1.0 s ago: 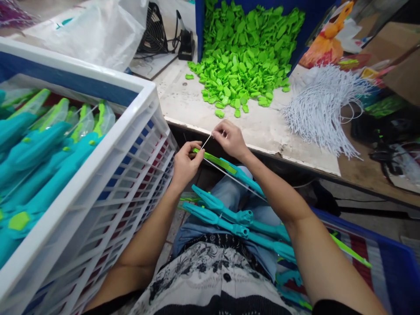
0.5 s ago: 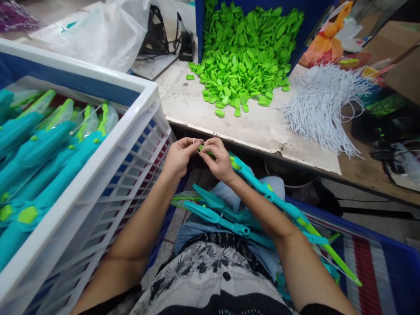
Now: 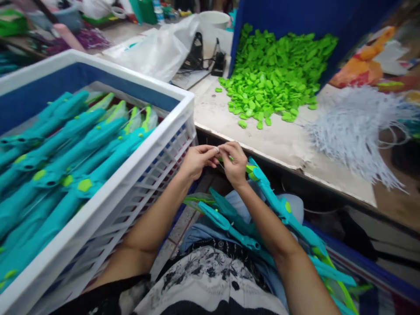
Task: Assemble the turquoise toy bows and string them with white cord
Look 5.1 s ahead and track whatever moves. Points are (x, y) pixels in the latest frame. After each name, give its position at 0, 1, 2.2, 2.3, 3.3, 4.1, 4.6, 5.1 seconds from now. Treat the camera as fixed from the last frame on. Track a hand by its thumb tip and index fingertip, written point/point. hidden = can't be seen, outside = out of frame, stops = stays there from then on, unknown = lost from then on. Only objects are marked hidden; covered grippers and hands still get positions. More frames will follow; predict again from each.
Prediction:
turquoise toy bow with green tips: (285, 211) (283, 217) (203, 115) (109, 101) (64, 199) (67, 187) stops
turquoise toy bow with green tips: (241, 224) (241, 224) (241, 224) (241, 224) (259, 230) (254, 194) (264, 199) (264, 199)
turquoise toy bow with green tips: (249, 242) (249, 242) (249, 242) (249, 242) (249, 242) (240, 232) (247, 233) (247, 233)
white cord: (262, 199) (227, 180) (193, 0) outside hidden hidden (54, 171) hidden
left hand: (221, 150)/(219, 151) (220, 157)/(222, 159) (179, 139)/(184, 89) (103, 139)/(86, 75) (48, 211)/(48, 175) (239, 238)/(231, 227) (252, 159)/(250, 149) (253, 122)/(246, 101)
right hand: (221, 149)/(217, 149) (222, 154)/(221, 159) (353, 189)/(399, 150) (310, 200)/(318, 175) (265, 244)/(263, 215) (270, 198)/(263, 184) unknown

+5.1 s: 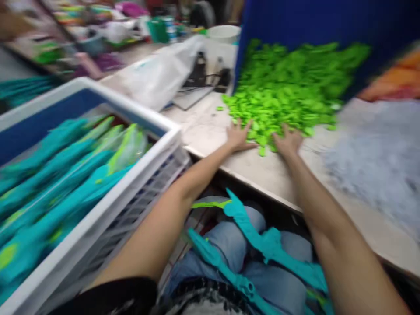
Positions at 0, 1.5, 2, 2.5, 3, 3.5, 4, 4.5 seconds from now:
turquoise toy bow with green tips: (245, 286) (245, 286) (245, 286) (245, 286) (245, 286) (245, 286) (247, 284) (257, 276)
small green plastic cap: hidden (320, 191) (280, 242) (271, 243) (274, 245) (275, 241) stops
small green plastic cap: hidden (311, 163) (311, 163) (311, 163) (311, 163) (307, 161) (322, 204) (308, 239)
handful of green plastic caps: (266, 136) (268, 149) stops
left hand: (259, 147)/(251, 122) (270, 253)/(276, 220) (288, 241)/(282, 239) (285, 248)/(281, 240) (282, 244)/(278, 241) (269, 249)/(269, 247) (253, 291)/(251, 275) (266, 282)/(252, 273)

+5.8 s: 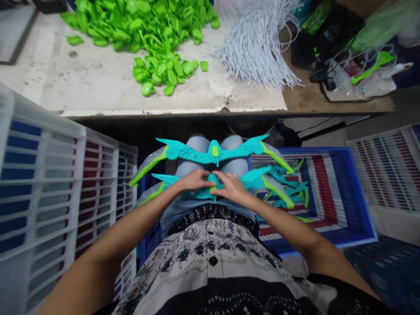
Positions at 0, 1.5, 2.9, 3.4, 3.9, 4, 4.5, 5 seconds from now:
small green plastic cap: (204, 66) (219, 149) stops
small green plastic cap: (194, 65) (194, 65) (201, 69) (220, 94) (220, 99) (222, 99) (221, 190) (219, 195)
left hand: (217, 186)/(211, 185) (222, 141)/(220, 143) (217, 195)/(221, 179) (220, 199)/(215, 175) (215, 194)/(208, 193) (217, 180)/(206, 187) (221, 177)/(208, 183) (221, 192)/(217, 185)
right hand: (212, 193)/(212, 173) (221, 155)/(217, 149) (203, 71)/(200, 76) (221, 97)/(216, 95) (216, 103)/(217, 104) (215, 101)/(217, 103) (222, 196)/(219, 189) (216, 197)/(219, 185)

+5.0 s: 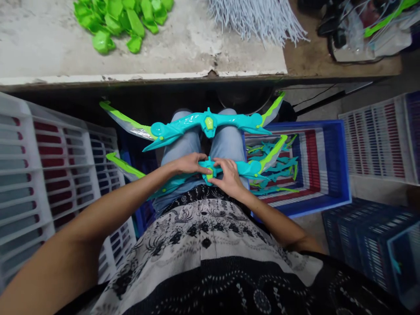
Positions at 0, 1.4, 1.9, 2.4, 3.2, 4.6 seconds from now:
turquoise toy bow with green tips: (209, 123) (197, 135) (206, 134) (204, 131) (199, 128) (199, 128)
small green plastic cap: hidden (198, 128) (206, 132) (204, 130) (201, 123) (201, 123)
white cord: hidden hidden hidden hidden (276, 124) (264, 120)
white cord: hidden hidden hidden hidden (284, 120) (264, 126)
left hand: (212, 172)/(208, 166) (194, 146)/(190, 122) (207, 143)/(205, 123) (205, 140)/(202, 120) (288, 182)/(279, 183) (272, 185)/(275, 186)
right hand: (207, 177)/(210, 165) (214, 133)/(209, 129) (263, 43)/(259, 43) unknown

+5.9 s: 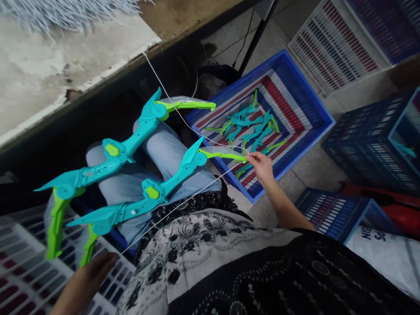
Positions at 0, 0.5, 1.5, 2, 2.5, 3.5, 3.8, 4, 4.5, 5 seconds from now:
turquoise toy bow with green tips: (115, 157) (115, 157) (112, 151) (113, 150) (117, 153) (113, 152) (107, 155) (102, 156) (104, 155) (41, 187)
white cord: (184, 202) (186, 192) stops
white cord: (184, 120) (228, 130) (221, 124) (201, 125) (112, 155) (127, 177) (106, 176) (106, 172) (103, 171) (92, 176)
left hand: (114, 259)/(115, 262) (197, 135)/(199, 136) (213, 116)/(215, 116) (180, 123)/(180, 128) outside outside outside outside outside outside
right hand: (246, 155)/(248, 155) (225, 106)/(225, 108) (213, 109)/(212, 112) (215, 115)/(213, 97) (217, 120)/(216, 104) (101, 162)/(89, 158) (100, 161)/(88, 156) (98, 161)/(85, 158) (100, 162)/(87, 158) outside

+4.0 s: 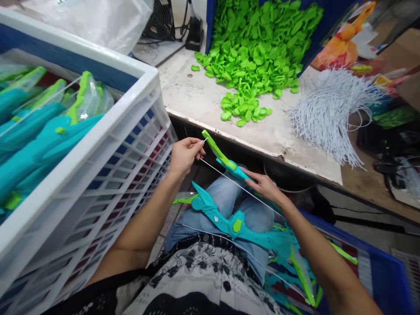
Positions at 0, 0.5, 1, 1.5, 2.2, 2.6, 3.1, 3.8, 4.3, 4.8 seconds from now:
turquoise toy bow with green tips: (251, 181) (251, 181) (254, 188) (252, 187) (266, 196) stops
white cord: (233, 242) (233, 242) (233, 242) (233, 242) (233, 242) (233, 242) (233, 242) (233, 242) (233, 242) (219, 236)
white cord: (249, 193) (250, 192) (244, 188) (233, 179) (270, 208) (273, 211) (272, 211) (280, 229) (274, 227) (248, 215)
left hand: (204, 141)/(203, 144) (206, 137)/(203, 137) (208, 144)/(203, 141) (203, 149)/(199, 147) (192, 142)/(191, 142) (194, 148)/(191, 146) (190, 146)/(191, 148) (201, 151)/(202, 151) (200, 159)/(199, 159) (184, 229)/(186, 224)
right hand: (246, 180)/(240, 169) (246, 181)/(240, 170) (224, 152)/(220, 143) (211, 128)/(212, 131) (194, 149)/(193, 151) (197, 145)/(192, 144) (193, 148)/(188, 144) (204, 150)/(200, 154) (202, 155)/(200, 158) (173, 195)/(170, 190)

